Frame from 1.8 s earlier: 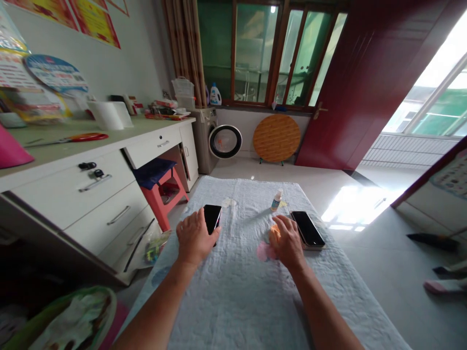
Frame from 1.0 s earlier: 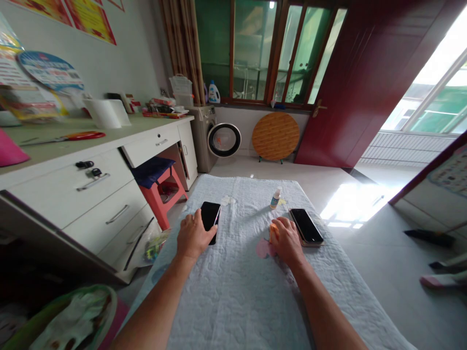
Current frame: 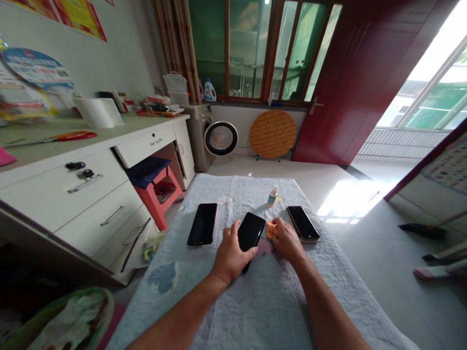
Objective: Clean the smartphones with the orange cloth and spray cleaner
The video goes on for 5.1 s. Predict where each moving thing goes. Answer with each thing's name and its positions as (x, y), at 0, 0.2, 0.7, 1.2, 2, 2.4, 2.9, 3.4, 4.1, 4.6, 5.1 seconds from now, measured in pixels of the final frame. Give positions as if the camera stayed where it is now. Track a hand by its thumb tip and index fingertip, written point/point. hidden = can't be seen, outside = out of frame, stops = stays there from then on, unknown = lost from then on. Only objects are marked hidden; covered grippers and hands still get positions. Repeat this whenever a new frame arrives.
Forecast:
orange cloth: (271, 229) (269, 229) (268, 226) (264, 227) (268, 228) (265, 229) (253, 230) (252, 251) (250, 212) (242, 224) (247, 250)
left hand: (253, 248)/(240, 221) (249, 242)/(236, 217) (250, 257)/(241, 227) (251, 261)/(243, 230) (252, 261)/(244, 232) (251, 262)/(243, 231) (251, 262)/(248, 235) (256, 261)/(243, 234) (256, 262)/(245, 235) (256, 262)/(241, 231) (255, 262)/(242, 232)
right hand: (274, 232)/(272, 227) (268, 227)/(270, 222) (269, 228)/(270, 222) (270, 229)/(266, 229) (271, 231)/(268, 227) (267, 230)/(264, 229) (252, 231)/(252, 231) (257, 255)/(249, 257) (251, 214)/(247, 214) (242, 223)/(238, 226) (253, 251)/(244, 255)

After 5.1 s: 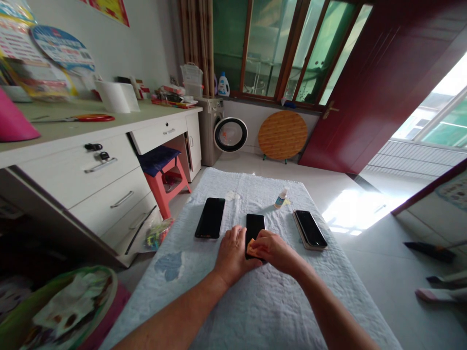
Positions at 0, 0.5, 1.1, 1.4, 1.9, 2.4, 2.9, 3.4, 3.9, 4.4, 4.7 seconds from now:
orange cloth: (254, 249) (254, 215) (258, 211) (258, 212) (252, 233) (259, 253) (264, 241) (263, 211) (258, 211) (249, 210) (260, 210)
left hand: (260, 262)/(249, 231) (264, 262)/(250, 232) (262, 260)/(253, 232) (266, 261)/(248, 227) (257, 259)/(241, 217) (259, 262)/(253, 232) stops
right hand: (259, 250)/(250, 253) (256, 217)/(251, 216) (257, 212)/(257, 213) (260, 213)/(256, 213) (251, 235)/(246, 237) (264, 258)/(256, 262) (268, 243)/(260, 242) (266, 213)/(262, 211) (257, 210)/(255, 212) (249, 211)/(248, 214) (260, 211)/(259, 215)

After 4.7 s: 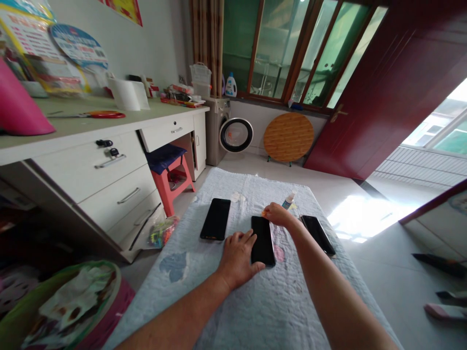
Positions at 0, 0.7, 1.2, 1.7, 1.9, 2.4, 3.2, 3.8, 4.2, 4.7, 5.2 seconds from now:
orange cloth: (266, 213) (252, 213) (273, 216) (275, 229) (277, 241) (281, 261) (272, 216) (267, 245) (268, 212) (254, 211) (250, 222)
left hand: (263, 266)/(258, 237) (261, 264)/(258, 237) (263, 265)/(259, 235) (263, 263)/(259, 235) (263, 264)/(258, 235) (261, 262)/(258, 234) (263, 262)/(254, 233) (263, 262)/(256, 235) (261, 262)/(258, 234) (260, 262)/(260, 240) (261, 261)/(249, 222)
right hand: (265, 215)/(264, 218) (253, 214)/(252, 216) (274, 215)/(272, 219) (276, 230)/(274, 233) (278, 240)/(275, 244) (283, 264)/(281, 270) (273, 218)/(272, 217) (271, 246)/(265, 246) (269, 213)/(267, 214) (257, 212)/(253, 214) (249, 225)/(250, 229)

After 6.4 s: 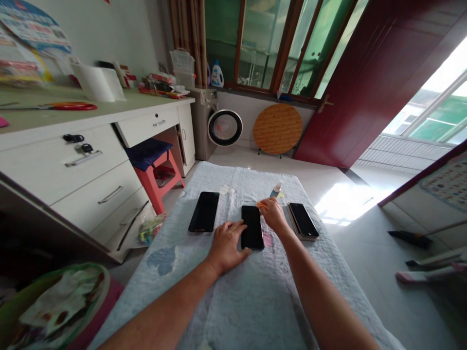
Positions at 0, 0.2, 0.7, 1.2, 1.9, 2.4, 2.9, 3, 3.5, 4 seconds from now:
orange cloth: (261, 205) (262, 210) (267, 240) (265, 252) (246, 251) (258, 250) (243, 246) (247, 242) (257, 230) (255, 223)
left hand: (248, 251)/(248, 227) (247, 250)/(248, 227) (247, 249)/(248, 227) (243, 238)/(248, 228) (244, 238)/(248, 229) (244, 238)/(249, 228) (244, 236)/(250, 228) (243, 236)/(250, 228) (244, 238)/(249, 228) (240, 239)/(245, 222)
right hand: (262, 207)/(259, 207) (263, 210)/(260, 212) (269, 242)/(266, 246) (266, 255)/(262, 254) (247, 249)/(244, 252) (261, 248)/(258, 251) (244, 246)/(242, 246) (247, 241)/(247, 243) (258, 233)/(254, 235) (255, 225)/(252, 227)

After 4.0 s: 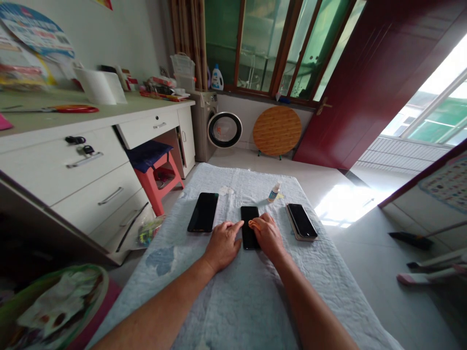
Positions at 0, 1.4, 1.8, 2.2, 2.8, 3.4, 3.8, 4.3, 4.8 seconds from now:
blue-backed smartphone: (250, 227) (253, 225) (247, 222) (241, 221) (249, 228) stops
orange cloth: (253, 224) (268, 227) (263, 227) (262, 228) (267, 226) (257, 230) (254, 232) (253, 236) (254, 229)
left hand: (239, 239)/(243, 223) (259, 256)/(251, 228) (254, 244)/(249, 222) (242, 237)/(240, 212) (251, 252)/(247, 216) (251, 254)/(244, 225) (252, 253)/(243, 226) (252, 253)/(243, 228) (251, 253)/(244, 231)
right hand: (253, 225)/(250, 227) (266, 227)/(263, 225) (259, 228)/(255, 220) (259, 226)/(259, 225) (262, 224)/(262, 221) (255, 230)/(252, 230) (254, 232)/(250, 236) (253, 237)/(247, 239) (254, 229)/(250, 230)

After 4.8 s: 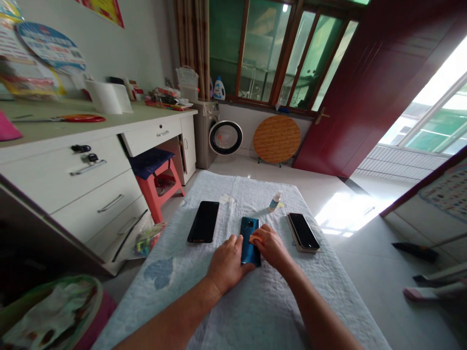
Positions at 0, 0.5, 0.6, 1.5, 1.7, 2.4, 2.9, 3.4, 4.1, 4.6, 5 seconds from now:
orange cloth: (255, 239) (258, 217) (257, 216) (259, 217) (255, 216) (245, 223) (245, 224) (242, 218) (242, 223) (241, 234) (242, 220)
right hand: (255, 240)/(250, 240) (259, 216)/(255, 217) (257, 215)/(253, 215) (258, 216)/(255, 217) (255, 216)/(252, 217) (246, 221)/(239, 224) (247, 222)/(242, 224) (243, 217)/(240, 221) (243, 222)/(240, 227) (239, 239)/(239, 242) (243, 220)/(239, 225)

